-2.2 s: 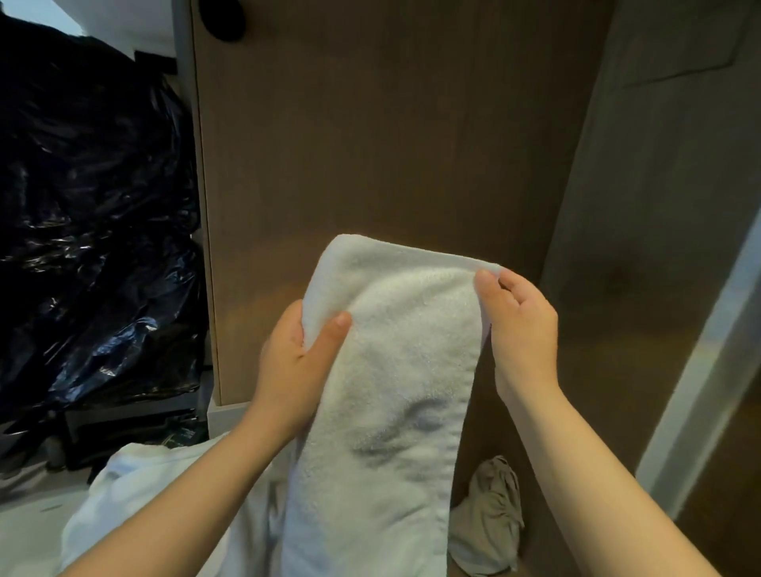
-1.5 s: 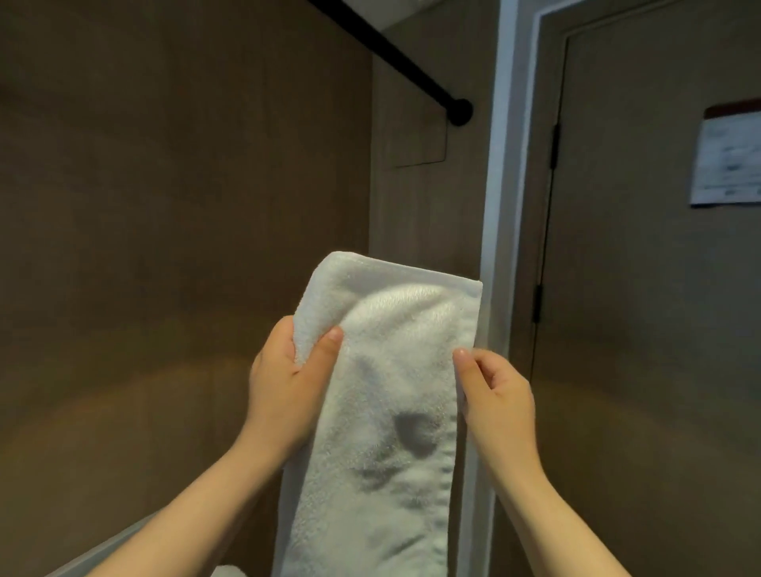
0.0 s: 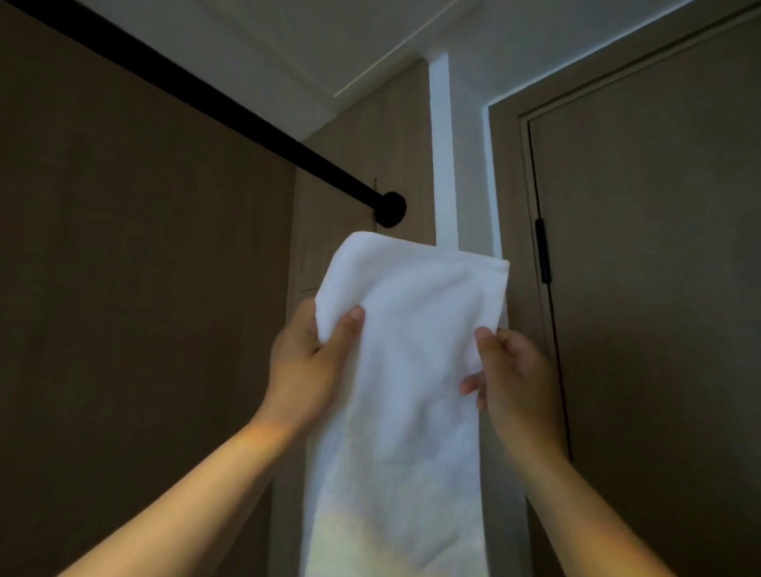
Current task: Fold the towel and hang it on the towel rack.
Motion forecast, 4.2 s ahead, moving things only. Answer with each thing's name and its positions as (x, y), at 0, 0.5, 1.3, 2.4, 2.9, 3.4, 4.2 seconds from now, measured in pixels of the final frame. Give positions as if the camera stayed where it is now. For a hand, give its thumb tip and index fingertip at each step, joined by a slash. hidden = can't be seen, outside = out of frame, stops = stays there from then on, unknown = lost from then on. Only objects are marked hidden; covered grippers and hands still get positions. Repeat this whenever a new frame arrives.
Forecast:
white hand towel: (404, 416) (380, 318) (349, 266) (337, 279) (338, 262) (354, 274) (363, 263)
left hand: (354, 308)/(347, 316) (349, 202)/(334, 209) (338, 114)/(309, 121) (328, 194)/(313, 191) (319, 177)/(306, 170) (371, 269)/(338, 275) (362, 263)/(344, 249)
right hand: (483, 330)/(471, 345) (446, 233)/(438, 239) (377, 192)/(386, 166) (367, 179)/(363, 177) (393, 245)/(401, 233) (396, 273)/(388, 273) (402, 300)/(387, 308)

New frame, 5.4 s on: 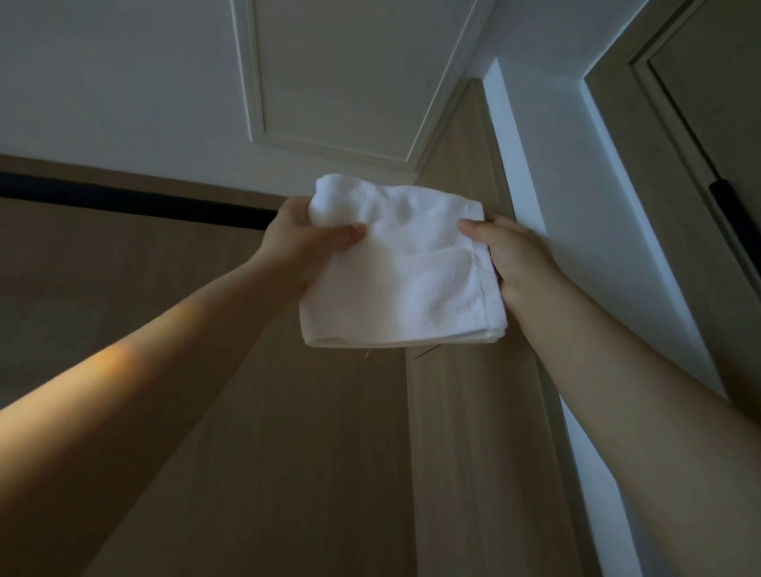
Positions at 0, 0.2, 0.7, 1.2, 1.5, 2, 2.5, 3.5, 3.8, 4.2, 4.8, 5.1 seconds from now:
white hand towel: (402, 264) (401, 254) (383, 266) (379, 264) (376, 263) (374, 267) (368, 271) (370, 273) (367, 275) (358, 271) (380, 271) (393, 276)
left hand: (363, 224)/(340, 212) (366, 222)/(325, 184) (333, 197)/(311, 180) (340, 276)/(315, 279) (338, 269)/(340, 287) (332, 277)/(337, 294) (309, 257)/(334, 288) (313, 293)/(324, 307) (311, 301)/(320, 315) (306, 309)/(315, 321) (331, 314)/(322, 293) (344, 313)/(340, 294)
right hand: (454, 226)/(451, 221) (454, 226)/(450, 209) (437, 210)/(468, 194) (430, 257)/(426, 273) (427, 267)/(414, 275) (421, 280)/(409, 284) (419, 299)/(417, 299) (455, 295)/(425, 309) (448, 269)/(419, 293) (415, 315)/(405, 319) (446, 312)/(459, 297) (453, 309)/(474, 285)

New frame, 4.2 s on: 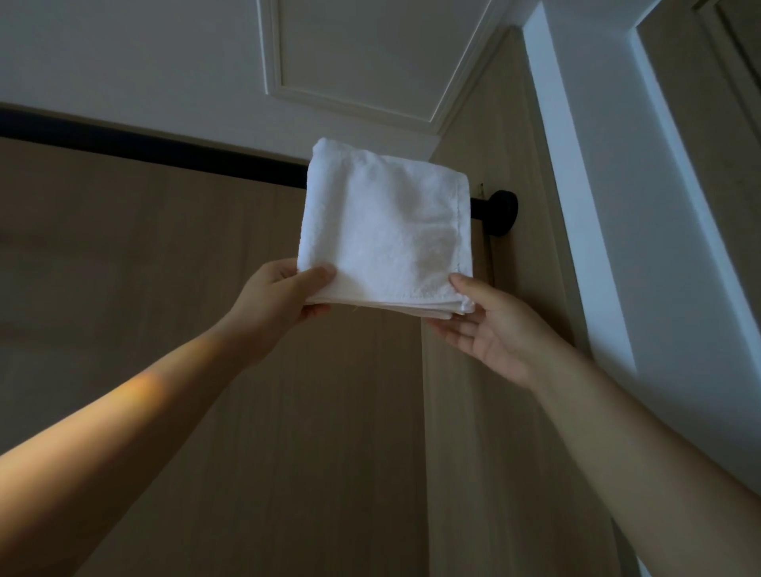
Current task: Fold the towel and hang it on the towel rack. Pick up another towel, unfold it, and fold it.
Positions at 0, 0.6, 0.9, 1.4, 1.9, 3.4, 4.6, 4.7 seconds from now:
white hand towel: (386, 231) (408, 233) (422, 239) (420, 243) (428, 241) hidden hidden hidden
left hand: (331, 269)/(340, 283) (358, 275)/(347, 255) (371, 276)/(365, 256) (386, 277)/(381, 260) (396, 277)/(369, 294) unknown
right hand: (445, 279)/(433, 284) (475, 278)/(489, 264) (483, 275)/(505, 252) (402, 204)/(421, 168) (441, 242)/(445, 220) unknown

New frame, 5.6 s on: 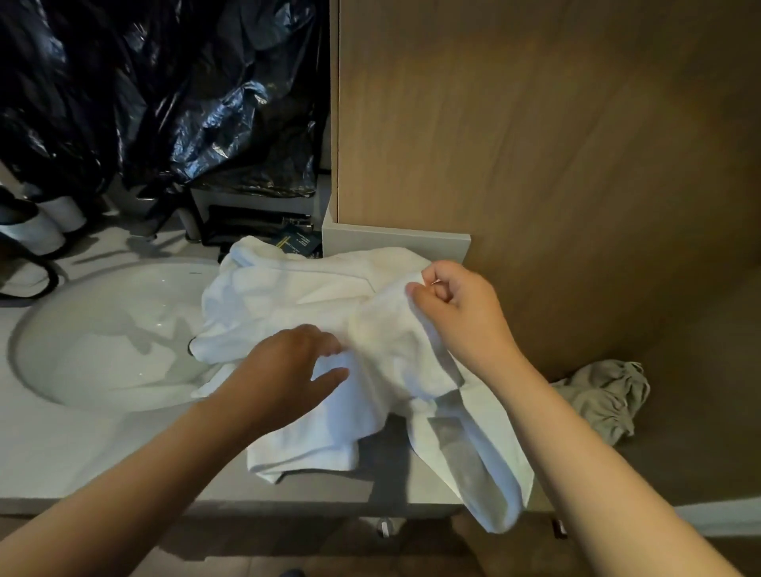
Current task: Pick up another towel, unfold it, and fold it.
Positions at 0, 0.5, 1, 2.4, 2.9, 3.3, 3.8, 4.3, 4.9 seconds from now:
white terry towel: (357, 375) (433, 289) (488, 301) (371, 326) (410, 302) (418, 356) (408, 322) (452, 381) (425, 343)
left hand: (350, 369)/(345, 348) (371, 201)/(366, 183) (449, 152)/(483, 61) (295, 62)/(281, 117) (285, 136)/(297, 132) (445, 200)/(455, 162) (289, 78)/(285, 118) (462, 202)/(488, 109) (400, 126)/(403, 150)
right hand: (413, 286)/(434, 304) (484, 59)/(494, 89) (499, 55)/(482, 55) (415, 319)/(414, 328) (530, 135)/(518, 164) (468, 150)/(445, 172) (536, 230)/(547, 271) (494, 194)/(489, 216) (555, 244)/(529, 249)

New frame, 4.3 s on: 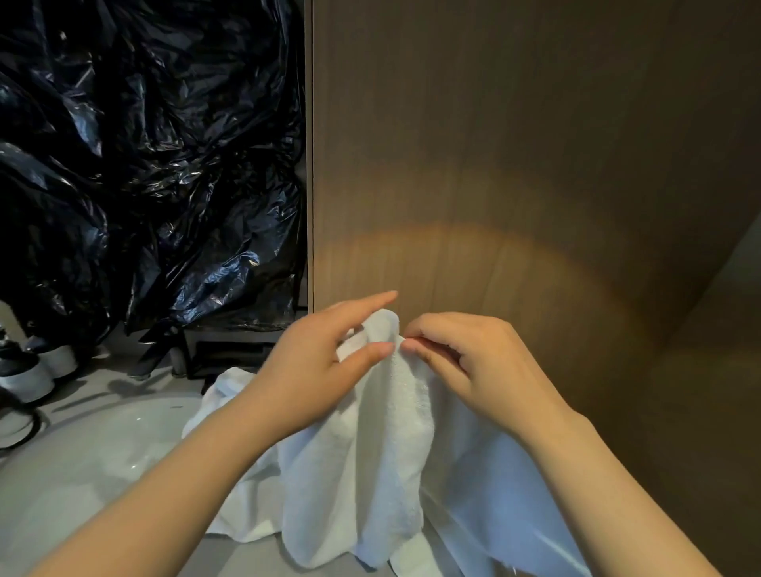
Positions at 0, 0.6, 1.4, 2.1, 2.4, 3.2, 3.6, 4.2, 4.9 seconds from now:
white terry towel: (398, 464) (381, 440) (421, 440) (383, 443) (382, 481) (373, 437) (401, 455) (398, 466) (349, 440)
left hand: (391, 342)/(399, 291) (351, 301)/(354, 314) (411, 312)/(406, 324) (353, 321)/(324, 288) (344, 334)/(326, 347) (338, 272)/(327, 281) (359, 332)/(371, 340) (376, 347)/(394, 337) (340, 273)/(362, 262)
right hand: (406, 337)/(408, 349) (461, 360)/(446, 365) (452, 282)/(430, 285) (483, 360)/(472, 336) (466, 334)/(441, 323) (395, 311)/(389, 322) (396, 323)/(381, 338) (383, 343)/(400, 347) (391, 351)/(403, 380)

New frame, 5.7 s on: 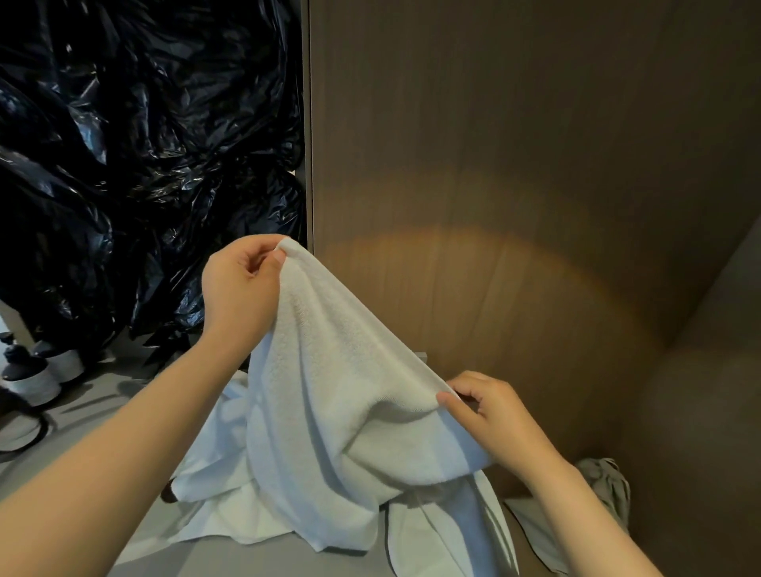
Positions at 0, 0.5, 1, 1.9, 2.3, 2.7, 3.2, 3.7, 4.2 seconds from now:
white terry towel: (351, 410) (336, 398) (367, 375) (364, 426) (379, 439) (383, 434) (417, 429) (422, 434) (404, 443)
left hand: (275, 250)/(293, 239) (244, 245)/(258, 233) (226, 254)/(238, 242) (368, 304)/(373, 295) (397, 344)/(390, 324) (400, 352)/(389, 332) (404, 399)/(377, 417) (366, 332)/(326, 365) (366, 353)/(370, 345)
right hand: (439, 393)/(435, 404) (471, 387)/(473, 401) (517, 295)/(515, 301) (421, 316)/(413, 298) (420, 319)/(406, 319) (430, 295)/(418, 301) (494, 261)/(482, 262) (533, 281)/(518, 284) (522, 332)/(496, 315)

